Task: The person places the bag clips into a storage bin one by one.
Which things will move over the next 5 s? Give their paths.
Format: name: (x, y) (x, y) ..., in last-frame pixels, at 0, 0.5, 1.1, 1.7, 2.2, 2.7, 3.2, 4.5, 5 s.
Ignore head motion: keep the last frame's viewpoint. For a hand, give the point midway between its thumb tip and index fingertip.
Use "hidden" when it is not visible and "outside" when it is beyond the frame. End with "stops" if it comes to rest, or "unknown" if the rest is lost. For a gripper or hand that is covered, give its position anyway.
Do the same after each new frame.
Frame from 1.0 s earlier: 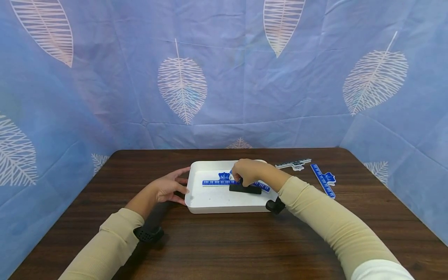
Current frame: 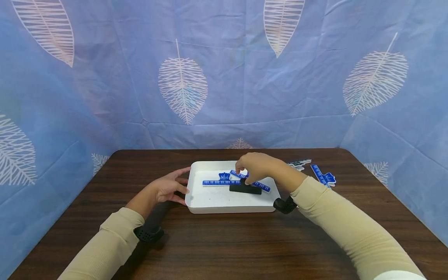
right hand: (246, 180) (247, 178) (254, 176) (266, 175) (277, 175) (288, 174) (298, 176) (318, 174) (322, 178)

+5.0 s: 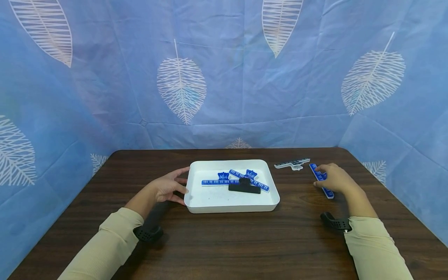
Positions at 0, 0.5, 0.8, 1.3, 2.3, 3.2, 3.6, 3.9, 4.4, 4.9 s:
blue piano-key clip: (322, 180) (321, 180) (323, 181) (323, 183) (306, 179) (291, 174) (285, 172) (280, 170) (269, 169) (259, 169)
right hand: (321, 177) (322, 179) (324, 180) (324, 182) (307, 178) (293, 174) (288, 171) (282, 170) (271, 169) (260, 171)

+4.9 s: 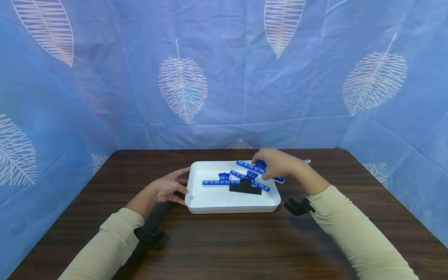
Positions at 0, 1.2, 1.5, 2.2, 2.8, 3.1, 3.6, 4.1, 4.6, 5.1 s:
blue piano-key clip: (260, 170) (236, 174) (234, 176) (220, 200) stops
right hand: (261, 171) (239, 177) (237, 178) (234, 178) (236, 177) (240, 175) (251, 169) (262, 166) (272, 163) (280, 164)

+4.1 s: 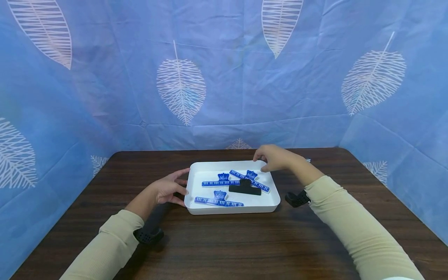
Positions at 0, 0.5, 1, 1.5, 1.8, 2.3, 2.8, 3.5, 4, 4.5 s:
clear and black piano-key clip: (308, 160) (308, 160) (308, 160) (308, 160) (308, 160) (308, 160) (289, 165) (293, 170) (293, 173) (293, 175)
right hand: (262, 166) (271, 163) (279, 163) (286, 164) (289, 163) (293, 163) (294, 166) (296, 169) (296, 172) (296, 174)

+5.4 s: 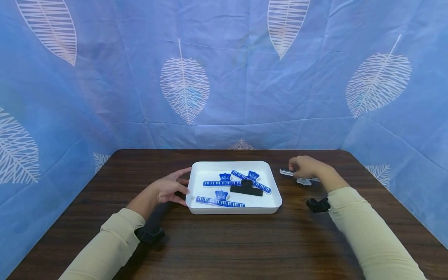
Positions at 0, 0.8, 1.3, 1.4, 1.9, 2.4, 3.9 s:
clear and black piano-key clip: (300, 177) (294, 167) (278, 165) (275, 165) (260, 168) (247, 173) (242, 194)
right hand: (298, 174) (290, 165) (273, 163) (270, 164) (256, 168) (243, 174) (234, 189)

